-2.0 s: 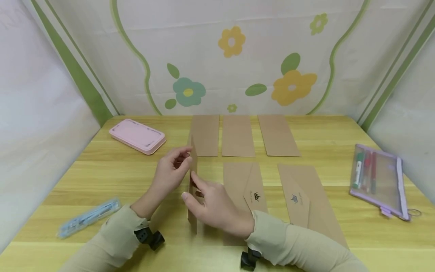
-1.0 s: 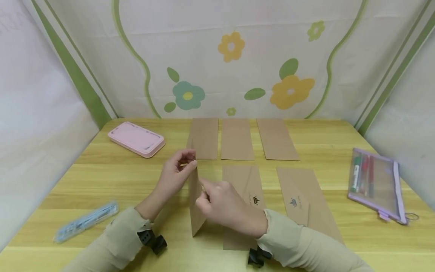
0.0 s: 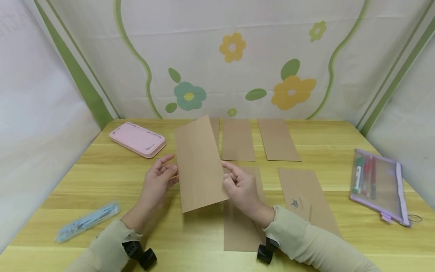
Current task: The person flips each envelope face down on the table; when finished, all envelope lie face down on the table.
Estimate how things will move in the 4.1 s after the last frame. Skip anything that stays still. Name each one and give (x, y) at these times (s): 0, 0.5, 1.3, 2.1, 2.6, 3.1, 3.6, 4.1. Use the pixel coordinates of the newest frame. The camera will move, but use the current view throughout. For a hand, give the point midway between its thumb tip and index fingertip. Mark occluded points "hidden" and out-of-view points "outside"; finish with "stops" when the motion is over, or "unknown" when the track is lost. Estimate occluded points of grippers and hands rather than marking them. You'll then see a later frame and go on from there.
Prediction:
brown paper envelope: (200, 163) (197, 165) (194, 194) (197, 197) stops
left hand: (174, 162) (171, 161) (173, 180) (178, 189) (185, 181) (213, 180) (224, 186) (225, 187)
right hand: (222, 171) (221, 169) (215, 185) (214, 188) (221, 181) (243, 176) (258, 182) (261, 184)

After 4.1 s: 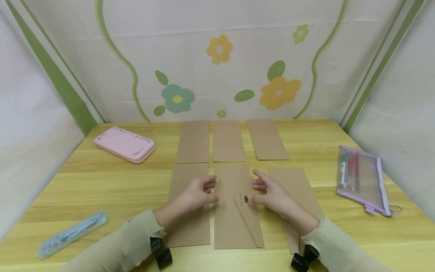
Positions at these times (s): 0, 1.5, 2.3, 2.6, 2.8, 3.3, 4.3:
brown paper envelope: (235, 205) (226, 198) (211, 197) (214, 197) (215, 197) (221, 198) (223, 197)
left hand: (218, 189) (204, 179) (196, 170) (204, 165) (209, 162) (219, 163) (221, 164)
right hand: (252, 184) (234, 189) (216, 187) (216, 185) (218, 183) (222, 183) (219, 191)

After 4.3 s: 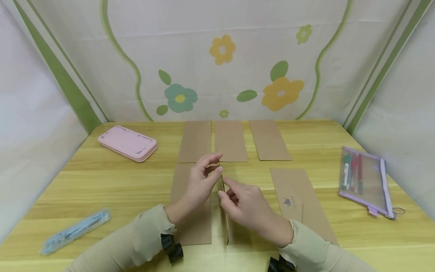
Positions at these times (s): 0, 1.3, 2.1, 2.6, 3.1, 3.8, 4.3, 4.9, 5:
brown paper envelope: (224, 196) (229, 170) (233, 169) (236, 192) (235, 200) stops
left hand: (223, 163) (210, 158) (208, 163) (215, 183) (215, 191) (210, 199) (218, 197) (240, 172) (246, 174)
right hand: (220, 190) (248, 170) (256, 170) (254, 188) (251, 197) (251, 198) (252, 196) (283, 178) (292, 176)

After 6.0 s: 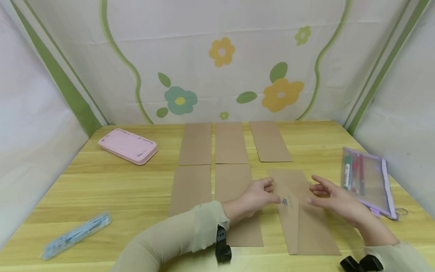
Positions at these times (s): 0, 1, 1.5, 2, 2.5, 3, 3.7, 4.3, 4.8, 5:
brown paper envelope: (300, 209) (287, 200) (270, 196) (267, 196) (273, 195) (274, 195) (275, 196) (280, 193) (287, 177) (287, 175)
left hand: (280, 191) (267, 178) (256, 170) (266, 165) (277, 170) (276, 170) (277, 171) (273, 174) (254, 169) (253, 167)
right hand: (313, 188) (296, 182) (276, 179) (269, 182) (276, 184) (276, 187) (277, 192) (296, 182) (309, 173) (309, 172)

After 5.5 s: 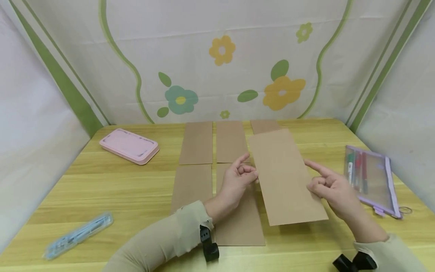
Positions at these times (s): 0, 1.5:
brown paper envelope: (286, 176) (292, 201)
left hand: (255, 165) (267, 189)
right hand: (308, 173) (306, 196)

